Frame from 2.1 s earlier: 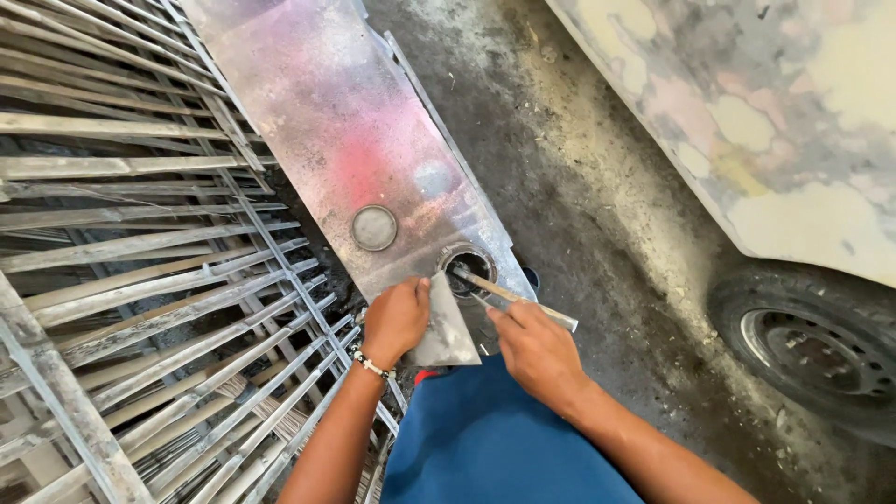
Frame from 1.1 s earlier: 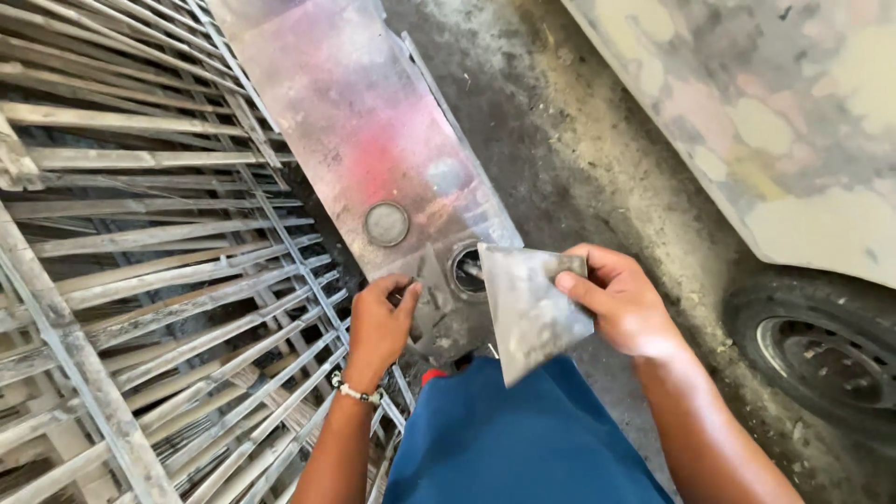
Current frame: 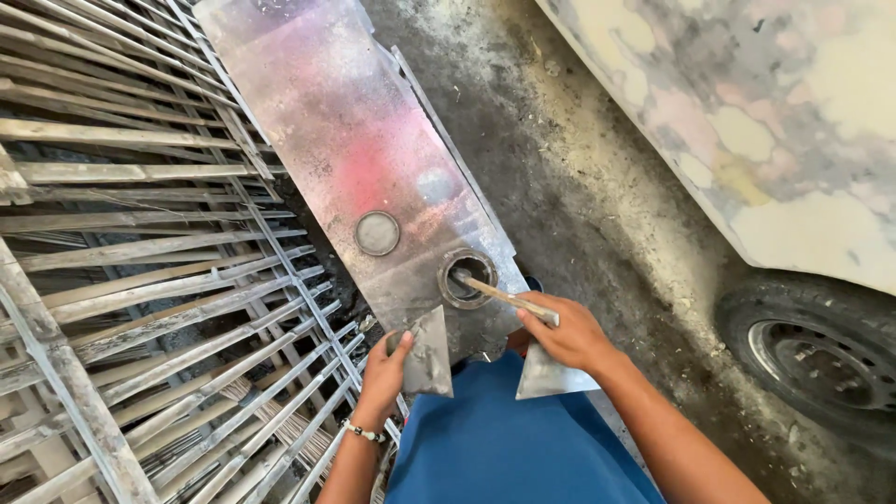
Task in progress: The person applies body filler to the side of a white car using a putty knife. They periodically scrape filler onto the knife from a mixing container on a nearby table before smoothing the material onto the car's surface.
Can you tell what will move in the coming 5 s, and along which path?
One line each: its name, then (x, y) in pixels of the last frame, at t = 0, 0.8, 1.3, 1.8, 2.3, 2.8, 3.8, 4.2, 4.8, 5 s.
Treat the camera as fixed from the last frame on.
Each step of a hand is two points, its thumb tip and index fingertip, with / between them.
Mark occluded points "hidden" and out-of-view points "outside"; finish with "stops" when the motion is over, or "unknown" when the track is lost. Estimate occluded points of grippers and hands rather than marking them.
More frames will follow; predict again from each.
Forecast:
metal putty knife with black grip: (424, 353) (478, 363) (483, 358) (491, 349) (494, 349) (487, 355) (487, 354) (490, 348) (427, 312) (433, 296)
metal putty knife with black grip: (550, 372) (554, 373) (553, 377) (551, 360) (548, 356) (535, 365) (555, 364) (563, 362) (621, 372) (647, 382)
wooden stirring stick: (510, 298) (521, 301) (514, 311) (503, 310) (499, 300) (507, 292) (512, 290) (522, 294) (571, 293) (588, 298)
left hand: (409, 336)/(414, 333) (479, 345)/(473, 335) (481, 343)/(475, 335) (483, 335)/(478, 327) (484, 335)/(479, 326) (480, 339)/(471, 330) (483, 338)/(478, 330) (484, 333)/(480, 328) (401, 299)/(407, 295) (404, 281)/(412, 279)
right hand: (519, 316)/(515, 304) (526, 317)/(520, 302) (518, 320)/(512, 307) (511, 308)/(504, 296) (514, 305)/(509, 294) (514, 311)/(514, 297) (523, 306)/(508, 290) (534, 302)/(523, 294) (616, 304)/(597, 289) (644, 308)/(619, 294)

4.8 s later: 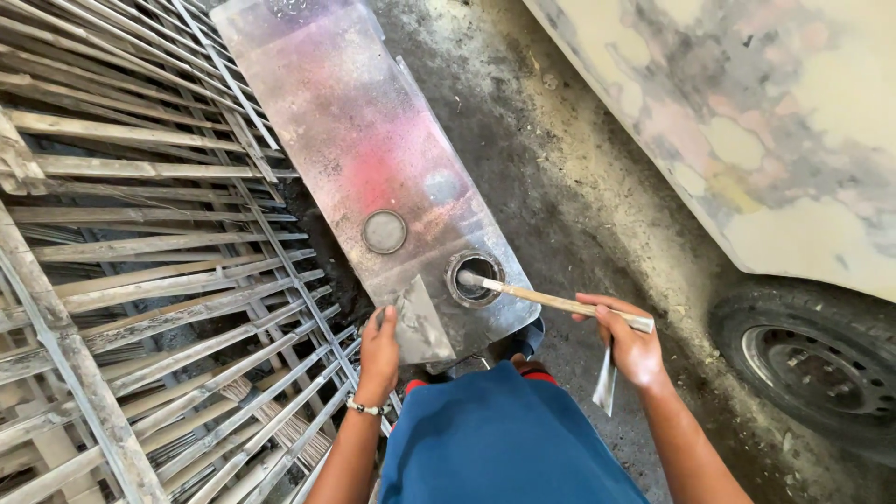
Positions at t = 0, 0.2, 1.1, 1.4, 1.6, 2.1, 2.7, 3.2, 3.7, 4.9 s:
metal putty knife with black grip: (417, 322) (423, 307) (451, 280) (457, 286) (458, 285) (451, 289) (462, 284) (542, 301) (691, 447) outside
metal putty knife with black grip: (606, 378) (631, 387) (671, 471) (670, 491) (676, 483) (628, 415) (586, 426) (607, 458) (694, 469) outside
wooden stirring stick: (556, 301) (570, 305) (561, 343) (571, 361) (582, 355) (563, 315) (527, 317) hidden hidden hidden
left hand: (391, 310)/(398, 306) (394, 292)/(403, 290) (418, 263)/(437, 262) (426, 263)/(442, 264) (427, 263)/(439, 263) (420, 262)/(434, 264) (431, 254)/(446, 253) (531, 260)/(537, 255) (714, 394)/(709, 401) outside
right hand: (600, 311)/(582, 297) (626, 314)/(602, 301) (612, 395)/(591, 369) (621, 419)/(597, 396) (635, 412)/(610, 393) (588, 343)/(574, 331) (573, 362)/(574, 352) (664, 440)/(623, 427) (722, 490)/(709, 467) outside

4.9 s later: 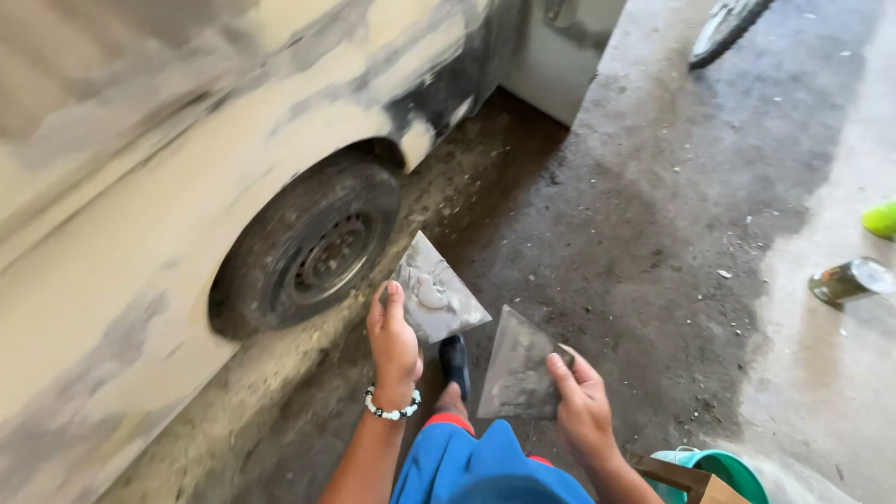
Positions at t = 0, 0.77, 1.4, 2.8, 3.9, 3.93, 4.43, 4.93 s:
metal putty knife with black grip: (433, 294) (550, 118) (576, 6) outside outside outside outside outside
metal putty knife with black grip: (521, 370) (559, 184) (597, 41) outside outside outside outside outside
left hand: (392, 287)/(403, 278) (547, 132)/(549, 112) (597, 28)/(581, 1) outside outside outside outside outside
right hand: (547, 361)/(534, 352) (561, 176)/(562, 162) (608, 30)/(599, 26) outside outside outside outside outside

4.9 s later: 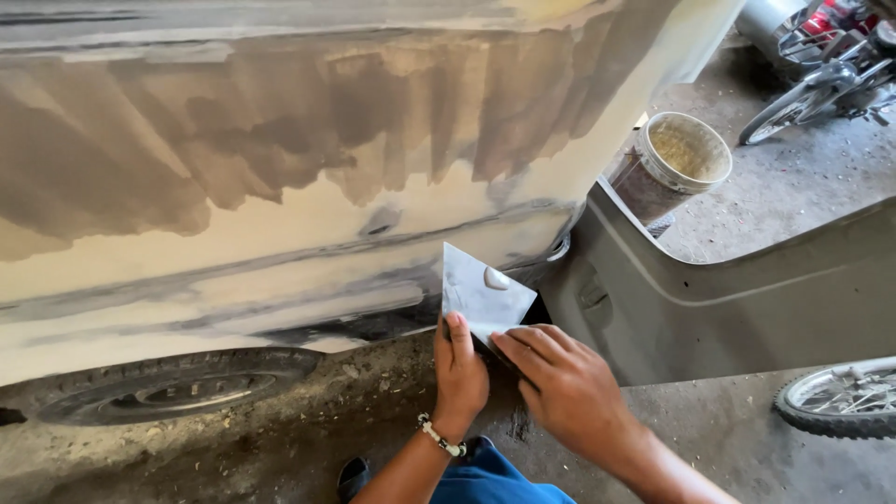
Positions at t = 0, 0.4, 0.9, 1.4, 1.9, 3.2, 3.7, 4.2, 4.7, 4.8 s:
metal putty knife with black grip: (482, 295) (482, 295) (457, 310) (441, 293) (463, 281) (473, 274) (474, 267) stops
metal putty knife with black grip: (501, 347) (662, 123) outside (627, 94) outside outside outside (662, 45) (687, 25) (728, 18)
left hand: (452, 313)/(478, 302) (442, 307)/(457, 299) (413, 308)/(411, 295) (389, 307)/(407, 295) (411, 272)/(431, 266) (427, 263)/(428, 253) (451, 278)/(432, 254) (454, 279)/(430, 254) (442, 267)/(434, 255) (450, 271)/(438, 255)
right hand: (518, 374)/(503, 328) (688, 164)/(672, 117) (700, 0)/outside (615, 119)/(607, 92) outside (701, 18)/outside (720, 17)/outside (665, 90)/(671, 21) (670, 93)/(703, 12) (696, 74)/outside

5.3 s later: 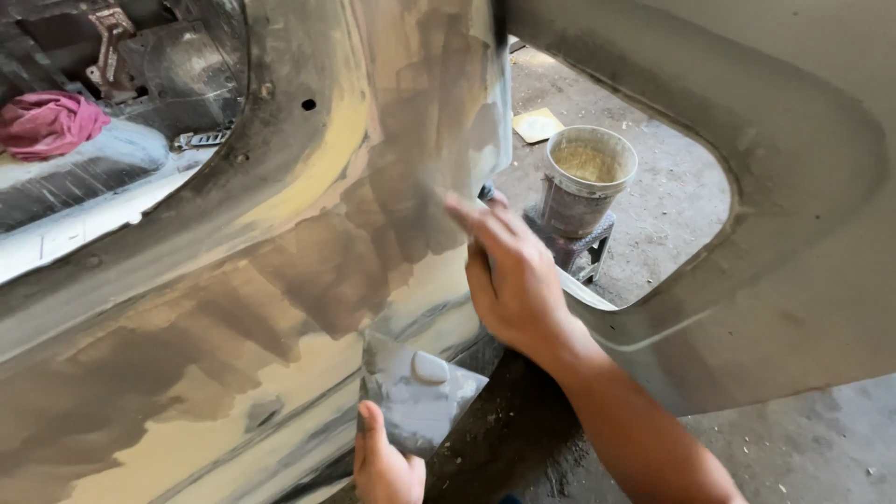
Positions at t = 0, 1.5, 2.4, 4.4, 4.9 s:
metal putty knife with black grip: (416, 395) (415, 379) (435, 396) hidden hidden
metal putty knife with black grip: (451, 200) (537, 141) (493, 157) (534, 32) (528, 15)
left hand: (401, 417)/(371, 396) (385, 404)/(391, 397) (387, 417)/(403, 406) unknown
right hand: (487, 246)/(468, 191) (547, 164)/(542, 129) (506, 201)/(501, 155) (542, 36)/outside (538, 24)/outside

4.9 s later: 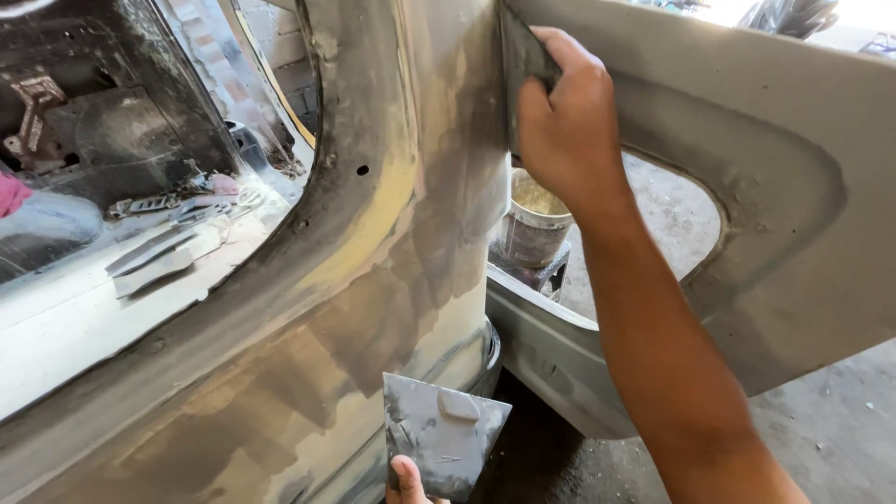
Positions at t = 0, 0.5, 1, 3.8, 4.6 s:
metal putty knife with black grip: hidden hidden (450, 422) hidden (410, 445)
metal putty knife with black grip: (524, 70) (519, 54) (488, 137) (456, 213) (472, 143)
right hand: (535, 79)/(520, 35) (533, 92)/(517, 49) (516, 158)/(502, 96) (469, 247)/(451, 200) (507, 193)/(477, 141)

